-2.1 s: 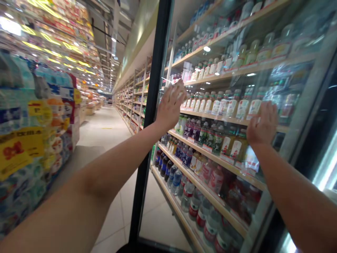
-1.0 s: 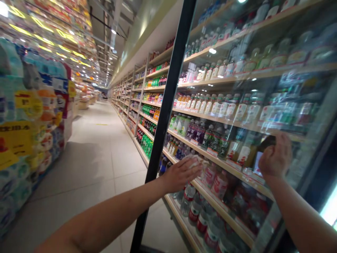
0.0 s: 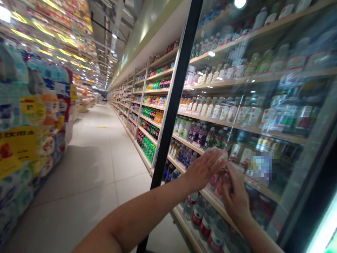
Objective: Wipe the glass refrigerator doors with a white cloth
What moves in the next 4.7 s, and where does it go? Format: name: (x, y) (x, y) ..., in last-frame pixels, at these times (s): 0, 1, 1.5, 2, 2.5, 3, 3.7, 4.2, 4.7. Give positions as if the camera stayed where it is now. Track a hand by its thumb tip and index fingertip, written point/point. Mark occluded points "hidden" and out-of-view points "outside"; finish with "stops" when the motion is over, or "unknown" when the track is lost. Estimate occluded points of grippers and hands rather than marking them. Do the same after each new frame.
white cloth: (220, 157) (225, 161) (213, 156) (214, 157) (251, 152) (261, 165) (279, 176) hidden hidden
left hand: (213, 171)/(223, 163) (203, 142)/(204, 126) stops
right hand: (223, 179)/(228, 163) (216, 172)/(217, 161) (208, 165)/(207, 154) (213, 168)/(212, 158) (239, 164)/(247, 152) (246, 170)/(257, 159) (266, 180)/(281, 170) unknown

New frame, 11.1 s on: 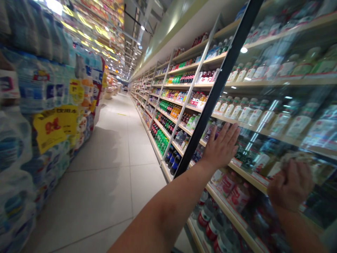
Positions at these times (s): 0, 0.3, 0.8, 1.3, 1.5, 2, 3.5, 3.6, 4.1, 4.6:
white cloth: (298, 162) (269, 164) (269, 119) (262, 133) (259, 139) (272, 169) (238, 172) (242, 173) (297, 145) (333, 123)
left hand: (236, 147)/(239, 129) (236, 146)/(239, 129) (237, 147)/(239, 129) (236, 146)/(239, 129) (236, 147)/(239, 129) (236, 146)/(239, 129) (219, 171)/(223, 157) stops
right hand: (279, 172)/(294, 161) (260, 174)/(260, 163) (265, 134)/(269, 119) unknown

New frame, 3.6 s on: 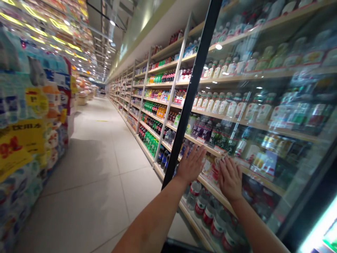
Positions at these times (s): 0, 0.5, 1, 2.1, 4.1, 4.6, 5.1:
white cloth: (223, 161) (259, 130) (281, 109) (265, 105) (266, 102) (268, 104) (292, 109)
right hand: (219, 171)/(219, 161) (249, 142)/(255, 129) (268, 118)/(281, 107) (255, 121)/(260, 107) (257, 117)/(262, 101) (258, 119)/(264, 103) (281, 117)/(288, 105)

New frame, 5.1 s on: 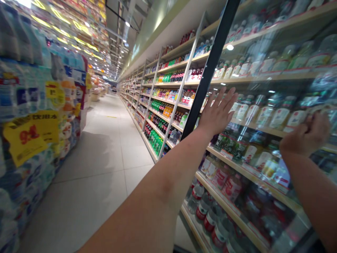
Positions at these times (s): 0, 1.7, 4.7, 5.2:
white cloth: (319, 114) outside (335, 129) (331, 140)
left hand: (232, 112)/(237, 94) (245, 106)/(260, 69) (246, 92)/(256, 73) (244, 94)/(256, 73)
right hand: (303, 122)/(313, 110) outside (319, 135)/(329, 123) (309, 146)/(324, 136)

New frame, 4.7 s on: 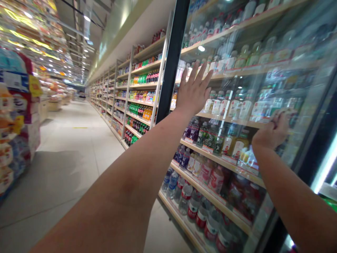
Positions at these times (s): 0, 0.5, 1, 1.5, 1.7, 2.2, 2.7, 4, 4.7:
white cloth: (283, 115) (281, 125) (289, 120) (290, 125) (269, 116) (291, 104) (291, 114) (281, 112) (268, 114)
right hand: (273, 121)/(279, 110) (268, 132)/(277, 122) (275, 126)/(287, 117) (282, 128)/(292, 120) (260, 131)/(264, 118) (274, 113)/(285, 101) (278, 119)/(287, 106) (266, 121)/(274, 107) (256, 130)/(262, 115)

